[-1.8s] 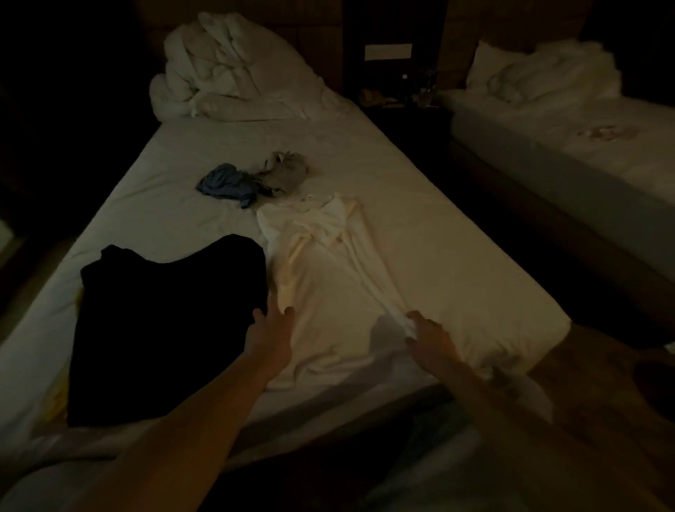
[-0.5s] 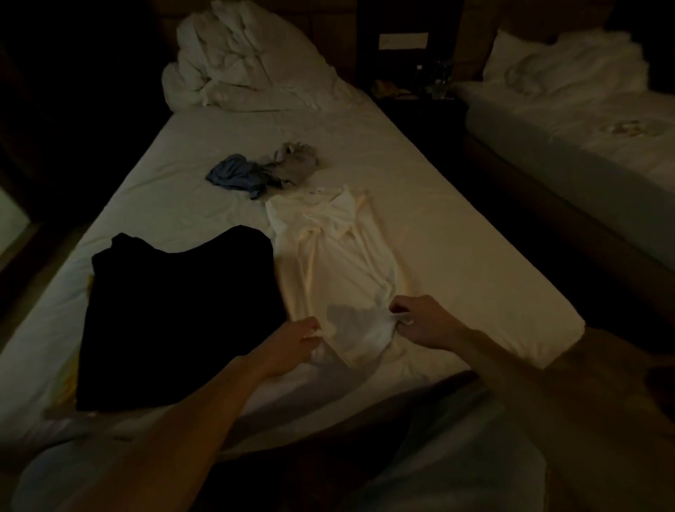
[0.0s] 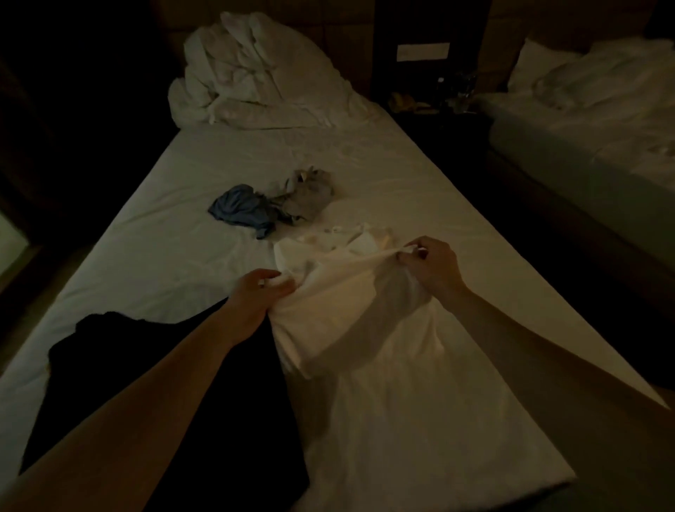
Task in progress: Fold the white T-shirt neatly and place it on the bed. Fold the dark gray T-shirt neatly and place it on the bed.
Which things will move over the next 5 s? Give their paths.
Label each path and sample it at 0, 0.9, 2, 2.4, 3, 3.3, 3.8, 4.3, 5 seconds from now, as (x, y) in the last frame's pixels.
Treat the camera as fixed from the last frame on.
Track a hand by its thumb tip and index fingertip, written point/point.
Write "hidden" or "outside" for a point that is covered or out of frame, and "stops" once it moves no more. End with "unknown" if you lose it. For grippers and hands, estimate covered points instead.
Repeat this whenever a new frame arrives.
white T-shirt: (348, 303) (350, 306) (318, 327) (227, 352) (257, 397) (256, 405) (249, 398) stops
left hand: (294, 281)/(288, 278) (291, 235)/(286, 236) (52, 301)/(42, 332) outside (113, 321)/(101, 315) (183, 323)/(175, 283) (177, 384)/(160, 337) (205, 303)/(190, 267) (259, 239)/(246, 221)
right hand: (399, 254)/(403, 253) (368, 228)/(373, 218) (442, 267)/(452, 260) (234, 317)/(241, 311) (250, 291)/(260, 286) (221, 316)/(221, 286) (213, 368)/(217, 325) (245, 280)/(259, 252) (268, 224)/(266, 199)

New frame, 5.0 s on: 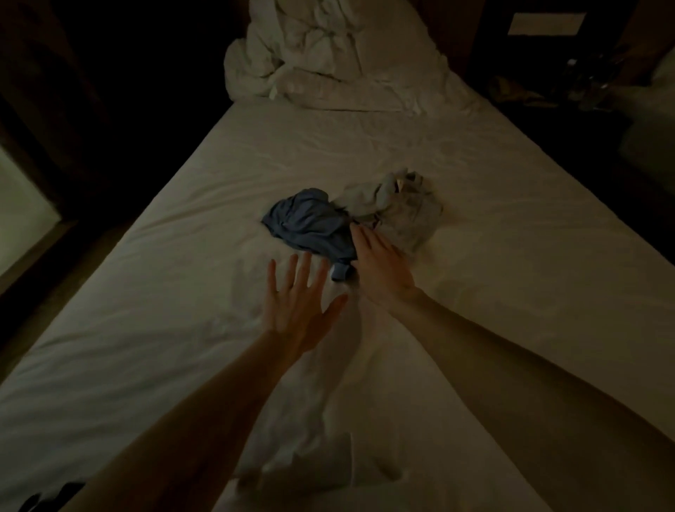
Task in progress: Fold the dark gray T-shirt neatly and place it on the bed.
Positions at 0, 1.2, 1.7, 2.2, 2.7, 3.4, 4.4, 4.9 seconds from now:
dark blue-gray T-shirt: (313, 227) outside outside hidden hidden hidden (517, 478) (535, 500)
left hand: (346, 292)/(324, 255) outside outside unknown

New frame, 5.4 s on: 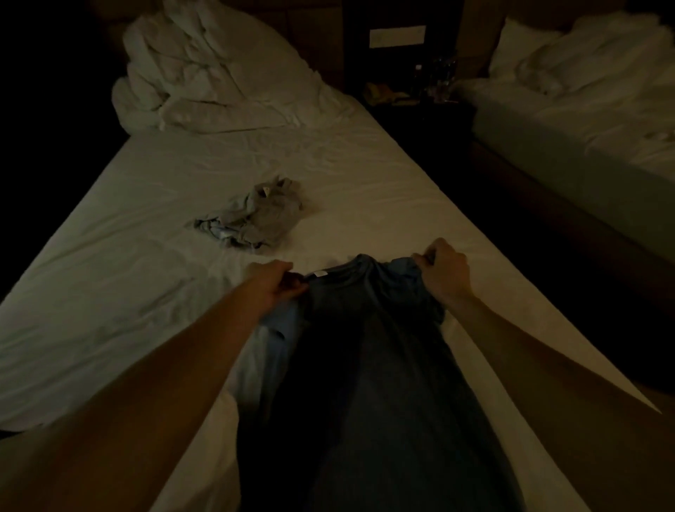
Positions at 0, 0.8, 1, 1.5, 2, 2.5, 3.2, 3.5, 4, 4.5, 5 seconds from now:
dark blue-gray T-shirt: (364, 389) (368, 389) (368, 375) (362, 371) (345, 357) (347, 355) (338, 334) (347, 346) (348, 336) (350, 303) (253, 364)
left hand: (292, 266)/(292, 272) outside/(269, 445) outside/(273, 492) outside outside outside (258, 319)/(246, 321) (267, 271)/(261, 280) (264, 278)/(262, 278) (201, 362)/(189, 339) unknown
right hand: (415, 253)/(428, 260) (433, 434)/(444, 399) (463, 497)/(492, 462) outside outside outside (387, 289)/(391, 293) (362, 254)/(367, 258) (356, 257)/(358, 246) (439, 313)/(439, 304) outside

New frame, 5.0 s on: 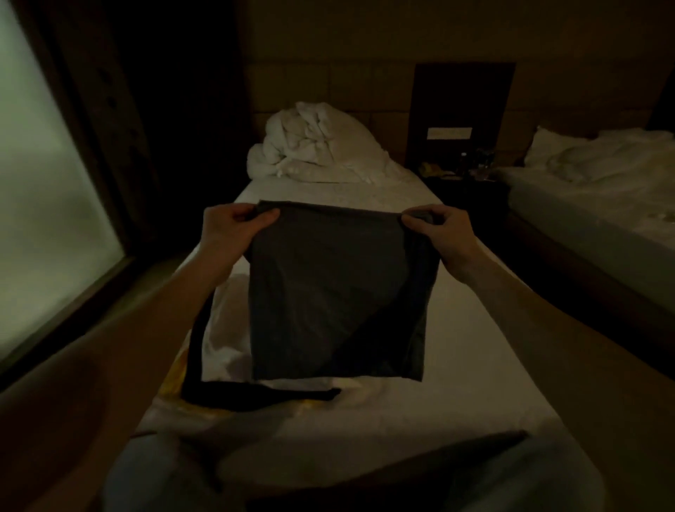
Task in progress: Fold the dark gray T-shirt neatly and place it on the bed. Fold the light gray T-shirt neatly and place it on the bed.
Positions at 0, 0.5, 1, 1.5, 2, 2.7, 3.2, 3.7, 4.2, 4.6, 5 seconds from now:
dark blue-gray T-shirt: (340, 292) (269, 324) (278, 338) (289, 331) stops
light gray printed T-shirt: (343, 227) (343, 227) (343, 227) (343, 227) (343, 227) (339, 226) (368, 260) (382, 274) (383, 305) (366, 287) (392, 266)
left hand: (279, 209)/(270, 211) (221, 262)/(213, 259) (271, 277)/(267, 262) (279, 279)/(271, 262) (318, 245)/(310, 234) (327, 247)/(320, 240) (354, 249)/(356, 242) (379, 295)/(382, 264) (359, 256)/(362, 262) (344, 229)/(343, 237) (335, 224)/(343, 220)
right hand: (401, 219)/(404, 216) (315, 256)/(317, 253) (285, 287)/(295, 273) (313, 272)/(321, 258) (340, 247)/(346, 234) (348, 233)/(349, 234) (363, 220)/(360, 220) (381, 315)/(383, 315) (404, 301)/(409, 281) (386, 259)/(386, 264) (429, 212)/(424, 209)

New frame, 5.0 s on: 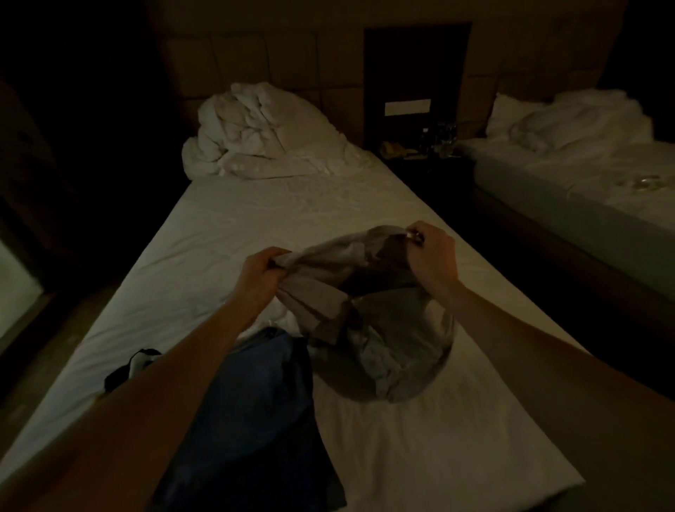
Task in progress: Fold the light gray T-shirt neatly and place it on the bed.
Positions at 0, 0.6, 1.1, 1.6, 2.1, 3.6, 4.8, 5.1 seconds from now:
light gray printed T-shirt: (367, 308) (355, 305) (348, 327) (343, 308) (377, 264) (365, 283) (356, 322) (364, 318)
left hand: (283, 271)/(294, 263) (272, 227)/(262, 235) (303, 259)/(307, 267) (265, 238)/(268, 234) (246, 146)/(256, 163) (303, 190)/(298, 200) (276, 262)/(269, 264) (333, 227)/(326, 237)
right hand: (409, 240)/(402, 235) (400, 229)/(414, 244) (384, 292)/(396, 284) (409, 227)/(413, 252) (444, 199)/(445, 174) (411, 180)/(413, 187) (425, 258)/(431, 265) (426, 242)/(431, 246)

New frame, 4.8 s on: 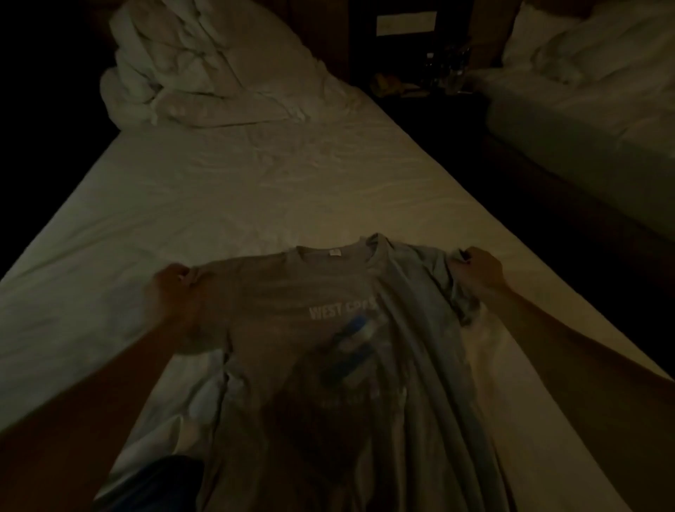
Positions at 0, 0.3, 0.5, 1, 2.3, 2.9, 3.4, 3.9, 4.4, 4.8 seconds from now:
light gray printed T-shirt: (343, 375) (356, 371) (356, 373) (358, 412) outside outside (382, 454) (354, 336) (352, 329) (354, 325)
left hand: (210, 275)/(197, 282) (300, 215)/(291, 230) (286, 231)/(283, 249) (296, 439)/(278, 418) outside outside outside/(322, 511) (270, 263)/(254, 284) (270, 256)/(271, 263) (216, 239)/(225, 243)
right hand: (450, 259)/(458, 268) (454, 236)/(462, 240) (436, 228)/(445, 232) (389, 341)/(403, 328) outside outside (512, 449)/(507, 430) (395, 240)/(395, 242) (375, 245)/(381, 229) (432, 216)/(429, 201)

